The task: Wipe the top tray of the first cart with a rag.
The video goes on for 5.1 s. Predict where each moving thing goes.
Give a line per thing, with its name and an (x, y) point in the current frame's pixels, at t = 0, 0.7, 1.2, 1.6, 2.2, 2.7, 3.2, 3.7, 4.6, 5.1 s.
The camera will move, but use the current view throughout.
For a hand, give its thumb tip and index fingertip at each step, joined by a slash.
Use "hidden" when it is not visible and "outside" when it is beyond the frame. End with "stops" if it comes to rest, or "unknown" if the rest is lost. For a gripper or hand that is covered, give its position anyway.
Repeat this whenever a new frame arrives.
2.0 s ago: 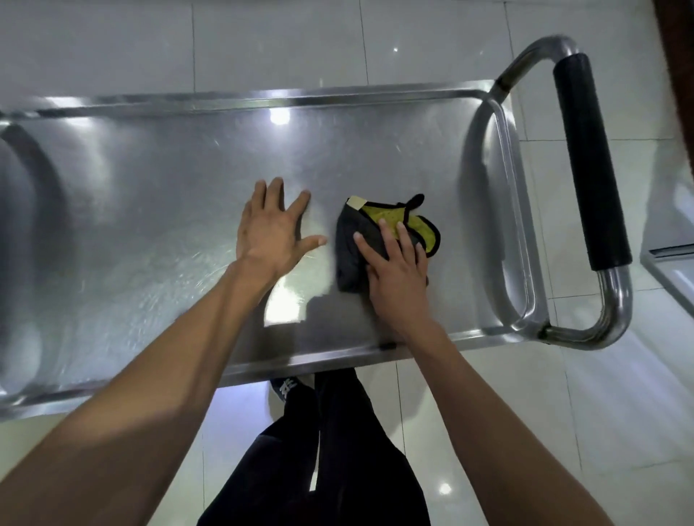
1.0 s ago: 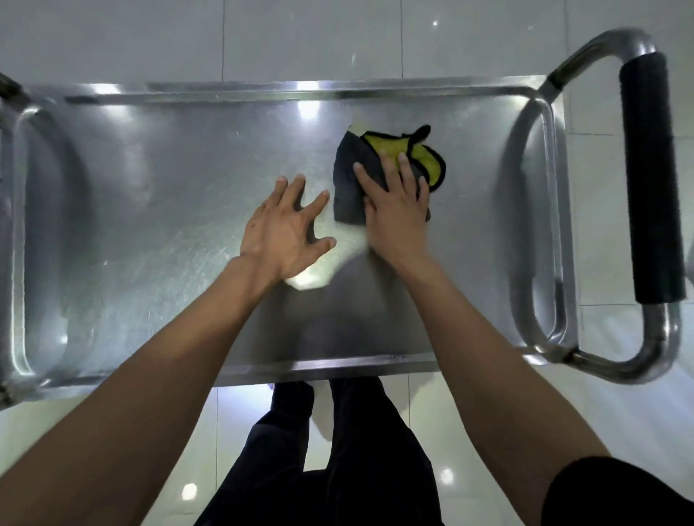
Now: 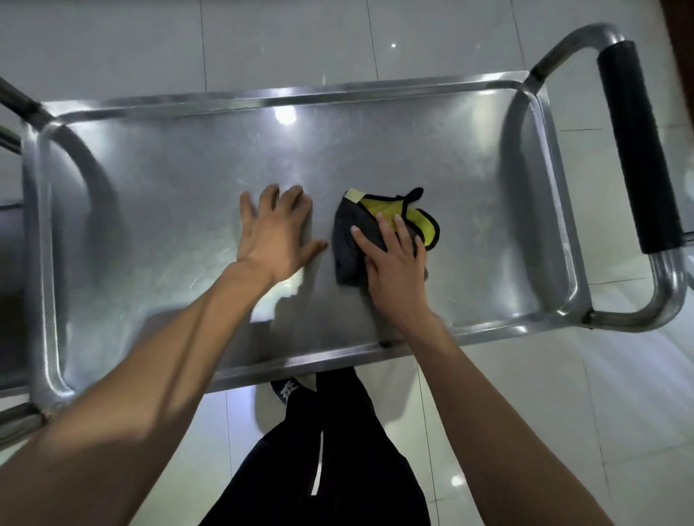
dark gray and yellow rag: (382, 237) (338, 109) (357, 268) (355, 325) (306, 163) (280, 127) (282, 322) (268, 296) (197, 128) (214, 300)
left hand: (324, 243)/(304, 202) (317, 234)/(303, 195) (296, 238)/(289, 202) (273, 247)/(255, 208) (241, 228)/(243, 202) (238, 228)/(242, 199) (196, 259)/(199, 222) (193, 262)/(173, 219) (172, 252)/(166, 218) (132, 304)/(134, 262)
right hand: (370, 257)/(359, 229) (328, 130)/(312, 101) (346, 294)/(334, 261) (346, 347)/(329, 318) (295, 185)/(279, 157) (271, 152)/(254, 122) (277, 351)/(256, 314) (263, 320)/(242, 287) (188, 151)/(170, 122) (211, 331)/(186, 298)

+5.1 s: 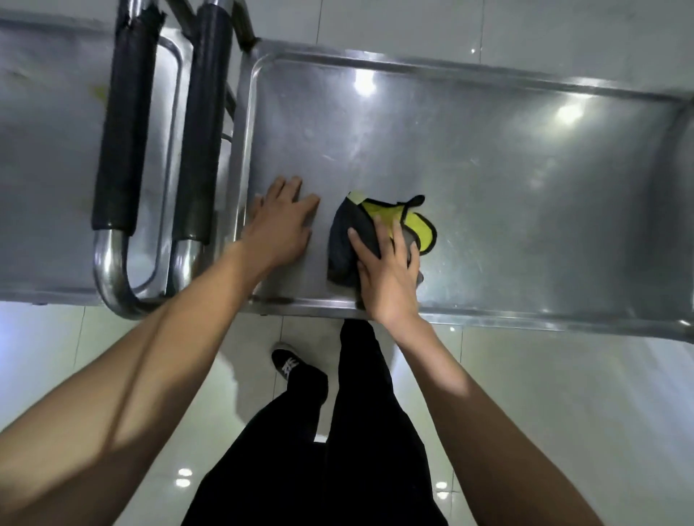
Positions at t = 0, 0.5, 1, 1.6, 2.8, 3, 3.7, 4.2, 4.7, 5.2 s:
dark gray and yellow rag: (377, 240) (363, 253) (364, 115) (347, 90) (297, 252) (287, 263) (266, 273) (277, 194) (301, 74) (278, 178)
left hand: (308, 227)/(314, 192) (298, 235)/(305, 205) (305, 185)/(307, 183) (312, 202)/(307, 182) (329, 326)/(320, 317) (330, 328)/(326, 321) (325, 312)/(322, 309) (332, 256)/(314, 257) (338, 227)/(302, 221) (340, 240)/(305, 235)
right hand: (366, 266)/(355, 231) (355, 273)/(340, 240) (352, 132)/(339, 104) (338, 109)/(324, 82) (292, 270)/(276, 242) (277, 279)/(267, 255) (265, 287)/(241, 288) (273, 200)/(255, 204) (296, 72)/(271, 73) (273, 189)/(254, 193)

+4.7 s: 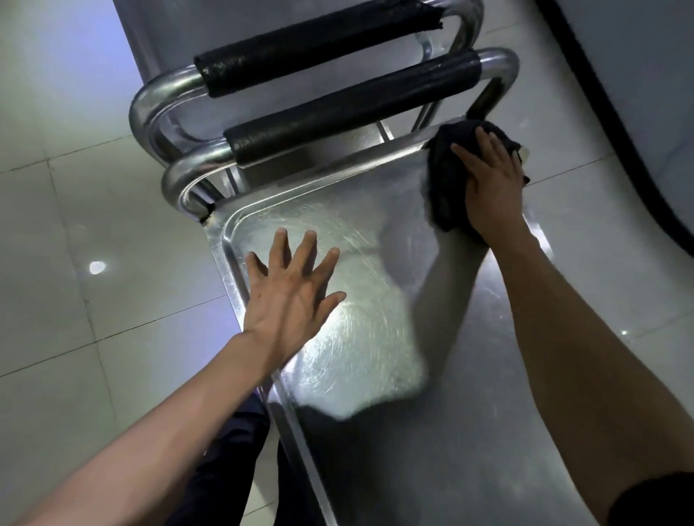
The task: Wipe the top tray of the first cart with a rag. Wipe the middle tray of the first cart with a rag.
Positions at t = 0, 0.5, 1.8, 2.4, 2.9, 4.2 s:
dark gray and yellow rag: (473, 176) (357, 205) (412, 389) outside outside (250, 381)
left hand: (339, 290)/(328, 250) (328, 298)/(316, 261) (326, 368)/(317, 348) (237, 435)/(271, 395) outside (227, 333)/(249, 317)
right hand: (471, 169)/(456, 148) (342, 206)/(330, 190) (378, 391)/(396, 358) outside/(333, 502) outside (250, 382)/(262, 375)

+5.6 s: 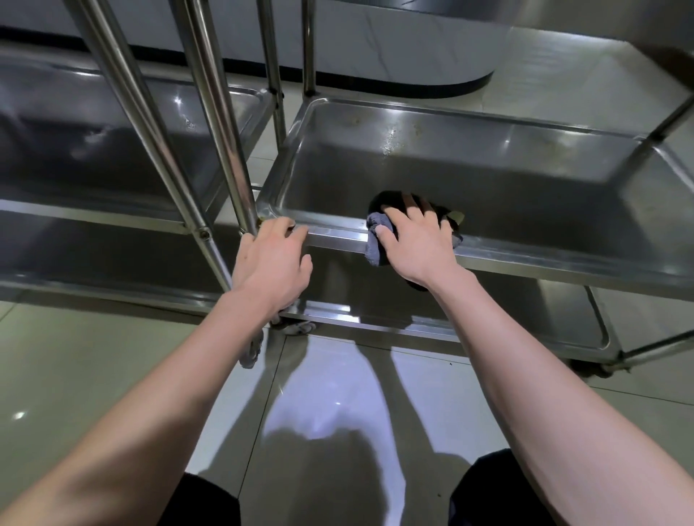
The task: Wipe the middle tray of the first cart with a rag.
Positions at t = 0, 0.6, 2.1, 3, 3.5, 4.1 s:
dark gray and yellow rag: (412, 231) (344, 218) (533, 243) (416, 211) (413, 208) (370, 193)
left hand: (307, 252)/(300, 225) (286, 257)/(279, 230) (388, 236)/(378, 226) (347, 243)/(338, 223) (342, 248)/(338, 223) (328, 246)/(327, 219)
right hand: (384, 222)/(386, 213) (326, 218)/(315, 201) (518, 240)/(506, 241) (390, 218)/(385, 192) (393, 216)/(395, 191) (353, 201)/(343, 179)

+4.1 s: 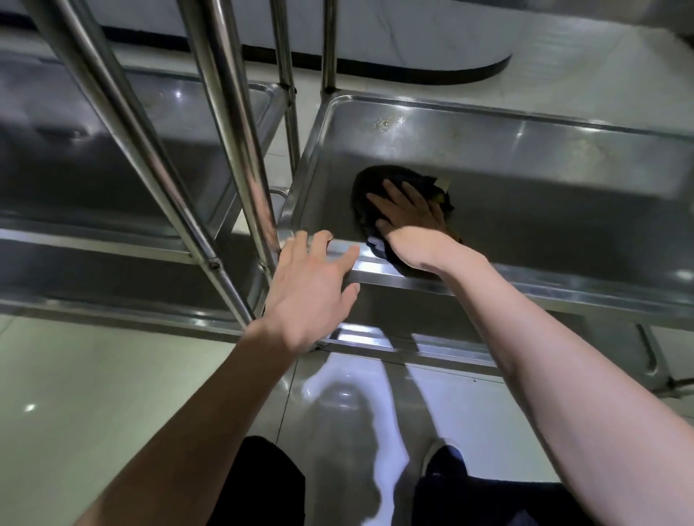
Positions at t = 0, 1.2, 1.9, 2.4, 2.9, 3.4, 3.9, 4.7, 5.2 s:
dark gray and yellow rag: (400, 210) (593, 237) (482, 196) (370, 171) (464, 183) (593, 216) (584, 268) (635, 279) outside
left hand: (356, 279)/(353, 244) (445, 248)/(440, 237) (390, 224)/(376, 226) (379, 234)/(375, 210) (412, 243)/(407, 219) (475, 241)/(467, 227) (522, 278)/(515, 279) (606, 282)/(598, 275) (638, 290)/(621, 290)
right hand: (381, 220)/(369, 193) (578, 230)/(567, 206) (459, 198)/(449, 175) (354, 182)/(335, 163) (450, 182)/(433, 166) (572, 214)/(561, 193) (565, 272)/(546, 249) (624, 283)/(599, 264) outside

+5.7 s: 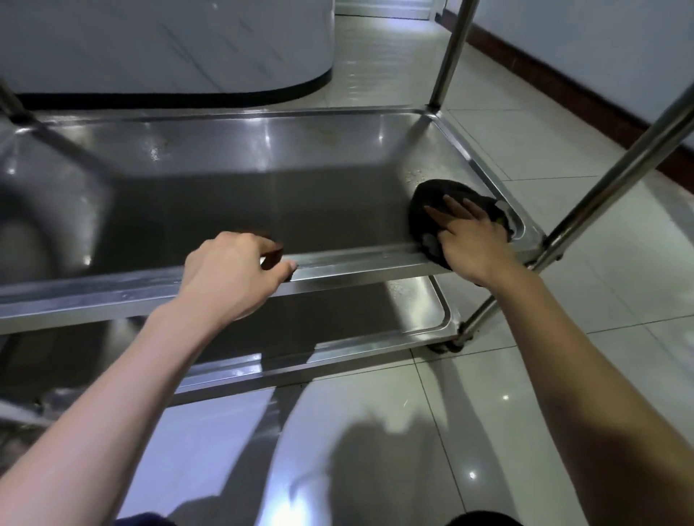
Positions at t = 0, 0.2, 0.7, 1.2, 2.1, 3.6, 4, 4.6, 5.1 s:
dark gray and yellow rag: (458, 221) (370, 224) (294, 222) (452, 201) (294, 195) (483, 212) (438, 238) (236, 263) (224, 278)
left hand: (295, 254)/(279, 241) (291, 259)/(260, 256) (249, 254)/(241, 258) (296, 227)/(286, 230) (262, 243)/(248, 244) (355, 233)/(347, 216) (307, 253)/(307, 241) (155, 307)/(159, 284) (129, 314)/(142, 287)
right hand: (436, 231)/(425, 207) (338, 241)/(332, 212) (280, 231)/(255, 212) (442, 199)/(423, 185) (279, 206)/(256, 188) (468, 216)/(450, 201) (417, 241)/(404, 225) (207, 273)/(201, 255) (245, 314)/(207, 284)

